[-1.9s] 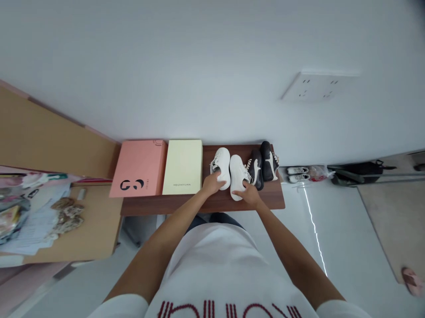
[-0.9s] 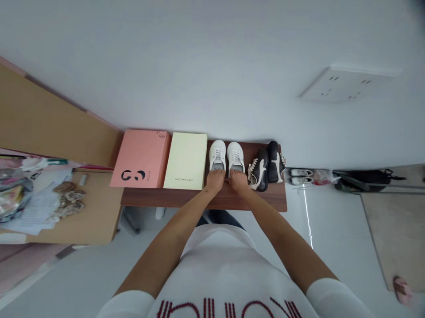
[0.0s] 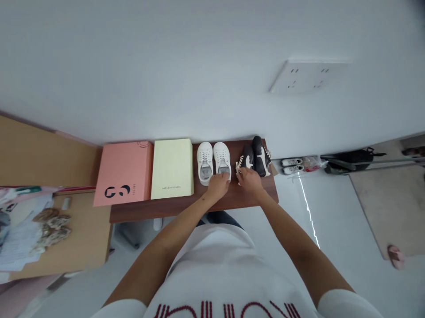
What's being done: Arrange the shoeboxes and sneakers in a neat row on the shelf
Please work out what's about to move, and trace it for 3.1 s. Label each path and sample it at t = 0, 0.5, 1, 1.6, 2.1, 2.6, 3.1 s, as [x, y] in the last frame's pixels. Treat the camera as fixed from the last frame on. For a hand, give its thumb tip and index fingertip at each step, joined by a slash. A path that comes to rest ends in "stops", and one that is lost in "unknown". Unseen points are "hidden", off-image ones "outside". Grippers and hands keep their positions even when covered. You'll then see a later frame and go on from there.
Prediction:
left hand: [228, 183]/[228, 178] [248, 189]/[245, 182] [254, 181]/[252, 177] [253, 173]/[252, 171] [255, 173]/[254, 173] [227, 185]/[230, 182] [157, 201]/[160, 197]
right hand: [238, 176]/[239, 173] [261, 176]/[265, 168] [265, 177]/[266, 173] [261, 176]/[264, 172] [262, 173]/[262, 171] [259, 185]/[259, 180] [209, 203]/[206, 195]

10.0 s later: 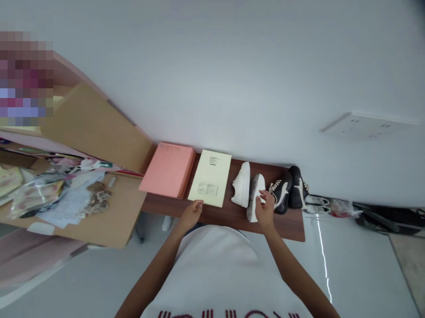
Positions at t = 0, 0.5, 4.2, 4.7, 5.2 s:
pink shoebox: [167, 170] [167, 170] [157, 175] [154, 172] [171, 173]
left hand: [201, 207]/[205, 203] [165, 211]/[173, 206] [136, 187]/[145, 186] [145, 183]/[150, 176] [158, 180]/[163, 184]
right hand: [258, 198]/[259, 192] [181, 203]/[181, 197] [166, 183]/[179, 181] unknown

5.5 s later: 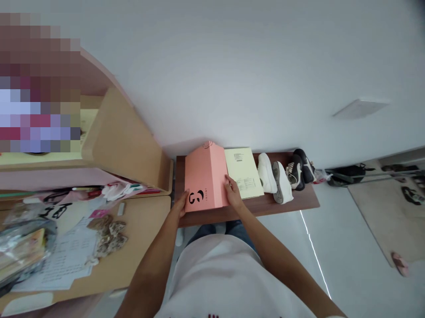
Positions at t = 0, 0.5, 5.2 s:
pink shoebox: [206, 178] [194, 178] [193, 176]
left hand: [190, 190]/[193, 191] [176, 191]/[174, 187] unknown

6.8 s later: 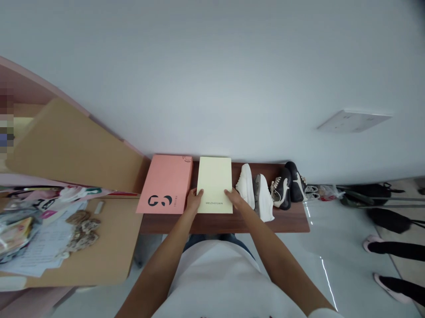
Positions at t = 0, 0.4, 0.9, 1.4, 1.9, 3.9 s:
white sneaker: [264, 198] [264, 198] [264, 198] [262, 197] [267, 191] [258, 183]
left hand: [202, 190]/[198, 189] [201, 188]/[194, 185] [240, 194]/[234, 183] [251, 209]/[245, 203] [254, 204]/[253, 196] [282, 210]/[276, 200]
right hand: [225, 190]/[225, 186] [224, 187]/[229, 182] [267, 195]/[266, 191] [263, 224]/[265, 216] [265, 218]/[268, 214] [294, 200]/[298, 196]

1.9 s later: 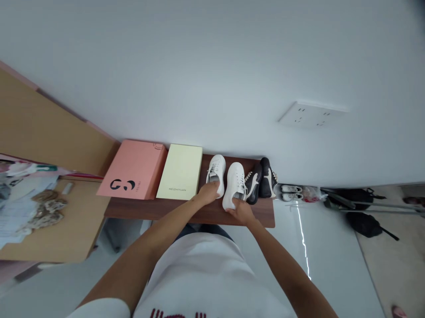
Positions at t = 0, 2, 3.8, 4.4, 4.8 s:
white sneaker: [234, 185] [229, 178] stops
left hand: [218, 197]/[219, 189] [248, 206]/[246, 196] [259, 196]/[258, 193] [192, 206]/[196, 202] [120, 195]/[119, 188]
right hand: [227, 212]/[231, 208] [263, 196]/[268, 193] [263, 198]/[265, 195] [225, 206]/[224, 203] [171, 209]/[171, 206]

